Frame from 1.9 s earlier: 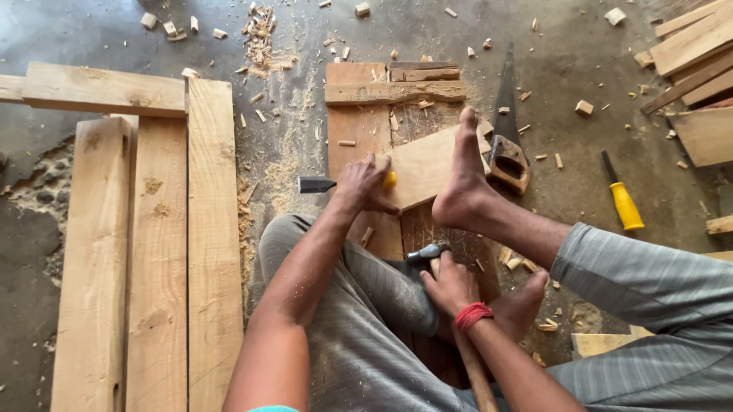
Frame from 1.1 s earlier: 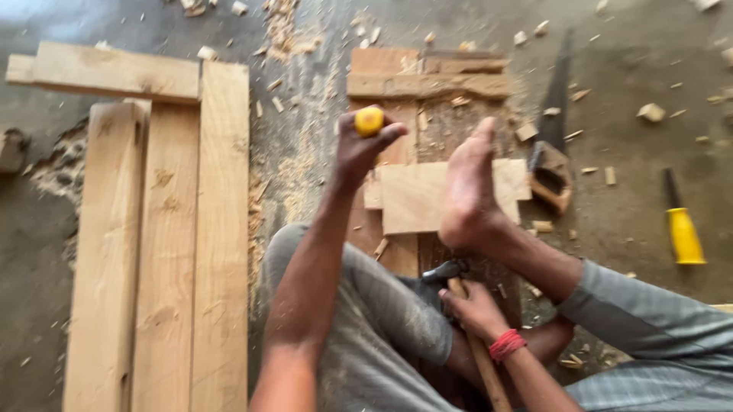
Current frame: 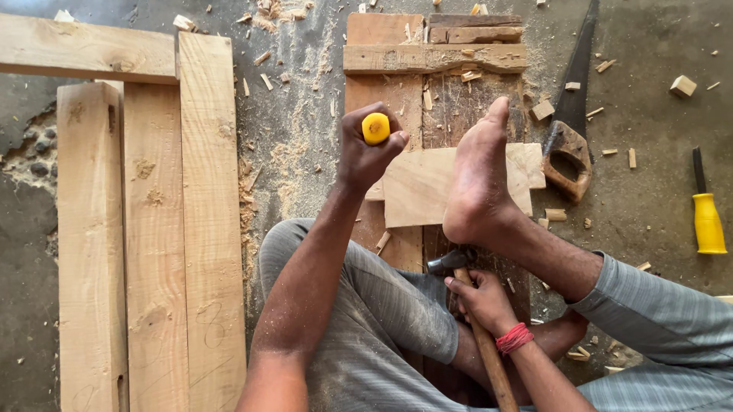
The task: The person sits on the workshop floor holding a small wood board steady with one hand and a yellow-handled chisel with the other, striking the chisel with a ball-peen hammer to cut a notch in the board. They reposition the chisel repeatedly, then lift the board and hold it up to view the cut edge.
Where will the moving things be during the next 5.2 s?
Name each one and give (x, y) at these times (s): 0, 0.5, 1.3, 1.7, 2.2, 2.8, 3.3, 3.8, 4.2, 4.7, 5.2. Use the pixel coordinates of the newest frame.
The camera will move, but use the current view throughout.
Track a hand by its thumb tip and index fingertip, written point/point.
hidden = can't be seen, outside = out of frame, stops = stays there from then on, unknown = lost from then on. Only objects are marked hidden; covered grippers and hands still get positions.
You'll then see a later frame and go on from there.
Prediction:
yellow-handled chisel: (376, 129) (378, 125) (391, 122) (376, 132) (382, 130) (391, 129) (411, 122) (401, 126) (397, 130) (403, 130) (380, 133)
ball-peen hammer with wooden handle: (479, 325) (480, 325) (489, 325) (483, 328) (484, 327) (487, 329) (502, 326) (529, 251) (518, 116) (518, 107) (538, 157)
left hand: (403, 133)/(394, 137) (408, 129)/(399, 134) (422, 129)/(410, 129) (403, 140)/(396, 141) (409, 139)/(399, 141) (420, 138)/(409, 139) (442, 133)/(425, 134) (428, 136)/(416, 136) (424, 141)/(412, 141) (430, 142)/(419, 140) (407, 138)/(402, 140)
right hand: (447, 281)/(457, 293) (449, 279)/(457, 293) (456, 277)/(465, 289) (450, 279)/(460, 292) (452, 281)/(461, 293) (455, 281)/(462, 293) (471, 289)/(474, 296) (493, 236)/(496, 233) (505, 142)/(519, 103) (474, 111)/(474, 71) (520, 173)/(529, 117)

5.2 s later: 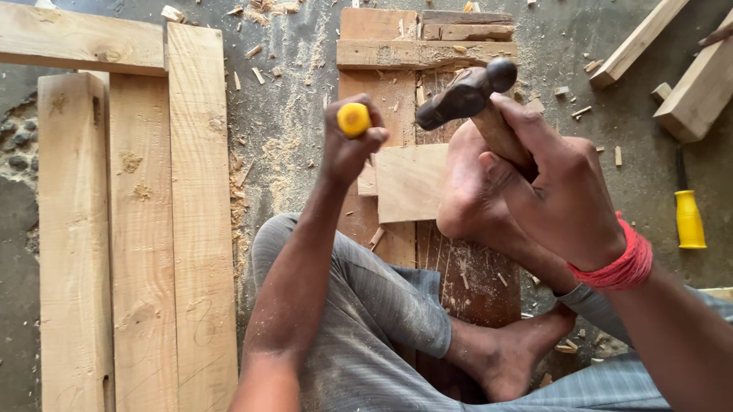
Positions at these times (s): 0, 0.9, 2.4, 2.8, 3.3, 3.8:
yellow-handled chisel: (354, 120) (358, 125) (362, 121) (370, 119) (378, 119) (372, 116)
ball-peen hammer with wooden handle: (506, 143) (490, 165) (486, 161) (471, 94) (440, 103) (495, 156)
left hand: (382, 127)/(377, 128) (385, 137)/(379, 135) (386, 131)/(380, 132) (393, 132)/(387, 132) stops
right hand: (488, 160)/(497, 101) (474, 184)/(481, 129) (472, 176)/(476, 125) (443, 106)/(437, 51) (417, 116)/(402, 56) (484, 177)/(490, 124)

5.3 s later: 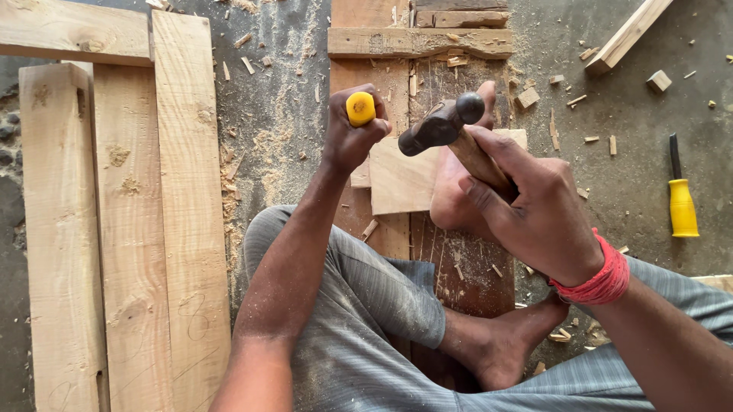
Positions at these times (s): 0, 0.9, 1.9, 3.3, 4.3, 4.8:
ball-peen hammer with wooden handle: (481, 162) (482, 160) (453, 120) (444, 122) (422, 96) (490, 148)
right hand: (467, 183)/(469, 131) (469, 181)/(472, 128) (444, 144)/(446, 83) (436, 150)/(434, 94) (417, 119)/(409, 63) (475, 166)/(481, 113)

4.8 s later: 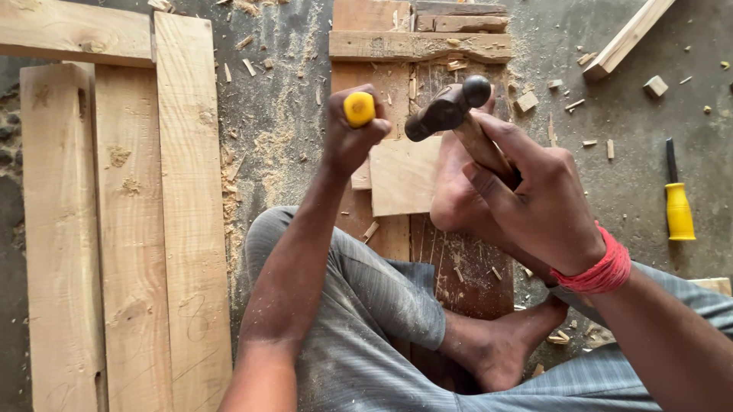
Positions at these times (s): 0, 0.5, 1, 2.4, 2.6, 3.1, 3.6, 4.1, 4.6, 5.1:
yellow-handled chisel: (359, 110) (356, 108) (360, 115) (370, 118) (371, 118) (378, 119) (380, 120) (377, 125) (366, 125) (374, 127)
ball-peen hammer with wooden handle: (483, 149) (479, 159) (476, 163) (466, 148) (462, 125) (446, 119) (441, 118) (432, 120) (469, 154) (514, 88)
left hand: (384, 121)/(377, 122) (383, 122)/(376, 122) (385, 127)/(378, 126) (396, 129)/(389, 127) (396, 132)/(393, 127) (401, 132)/(394, 129) (401, 134)/(394, 132) (397, 136)/(391, 135) stops
right hand: (469, 166)/(474, 114) (464, 177)/(469, 124) (464, 182)/(470, 131) (453, 166)/(456, 111) (452, 150)/(455, 94) (441, 145)/(437, 87) (435, 137)/(430, 82) (440, 145)/(431, 96) (463, 175)/(464, 127) (478, 91)/(509, 37)

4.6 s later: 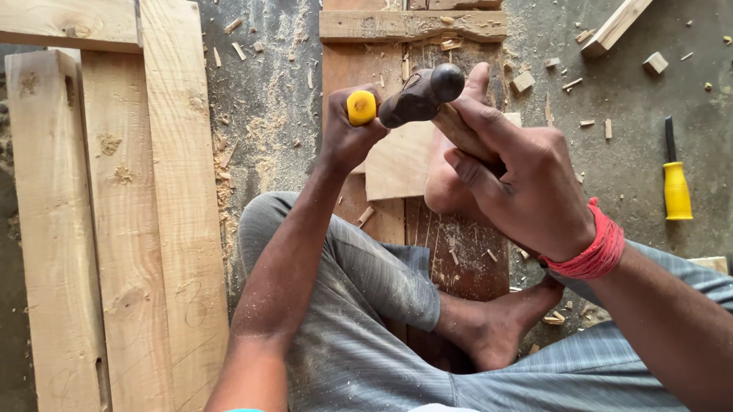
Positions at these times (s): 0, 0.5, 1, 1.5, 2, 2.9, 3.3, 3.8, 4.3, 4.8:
yellow-handled chisel: (361, 109) (369, 110) (372, 109) (370, 109) (368, 117) (367, 119) (363, 131) (370, 133) (365, 128) (372, 135)
ball-peen hammer with wooden handle: (463, 134) (506, 63) (429, 100) (468, 134) (485, 89) (468, 133) (464, 118) (428, 126) (463, 142) (513, 102)
left hand: (385, 124)/(379, 121) (389, 123)/(383, 122) (392, 122)/(382, 122) (388, 123)/(383, 120) (391, 130)/(383, 130) (391, 131)/(380, 133) (387, 143)/(380, 141) (395, 144)/(389, 143) (392, 142)/(389, 137) (390, 149)/(383, 148)
right hand: (457, 156)/(457, 106) (469, 67)/(500, 7) (418, 103)/(422, 33) (455, 153)/(459, 104) (467, 115)/(479, 71) (454, 155)/(457, 101) (453, 142)/(459, 95) (433, 155)/(424, 113) (457, 167)/(456, 119) (475, 120)/(492, 96)

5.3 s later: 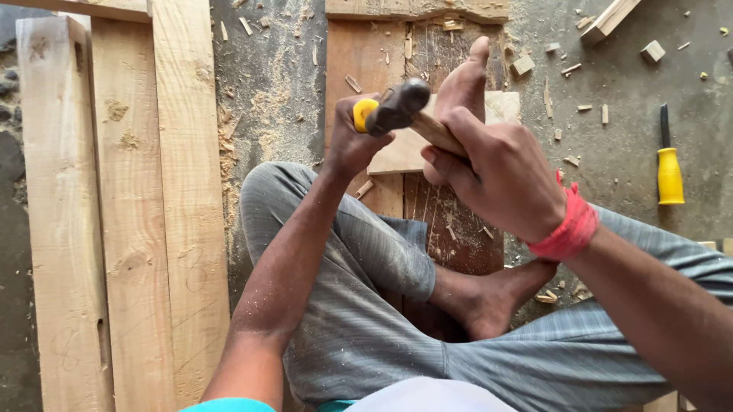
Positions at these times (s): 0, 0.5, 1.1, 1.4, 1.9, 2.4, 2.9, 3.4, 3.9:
yellow-handled chisel: (364, 117) (365, 128) (366, 133) (367, 138) (334, 70) (358, 74) (354, 69) (372, 77) (376, 74)
ball-peen hammer with wooden handle: (440, 134) (456, 152) (533, 75) (418, 143) (491, 286) (474, 290) (473, 291) (531, 168) (619, 97)
left hand: (394, 131)/(390, 123) (397, 142)/(385, 139) (387, 145)/(381, 143) (389, 145)/(385, 142) (364, 84)/(355, 82) (382, 89)/(375, 87) (380, 81)/(374, 82) (393, 91)/(387, 88) (397, 90)/(389, 87)
right hand: (436, 158)/(465, 154) (440, 173)/(450, 154) (510, 108)/(519, 102) (416, 144)/(422, 138) (458, 254)/(459, 259) (444, 260)/(450, 272) (445, 264)/(451, 274) (506, 188)/(506, 173) (489, 40)/(496, 46)

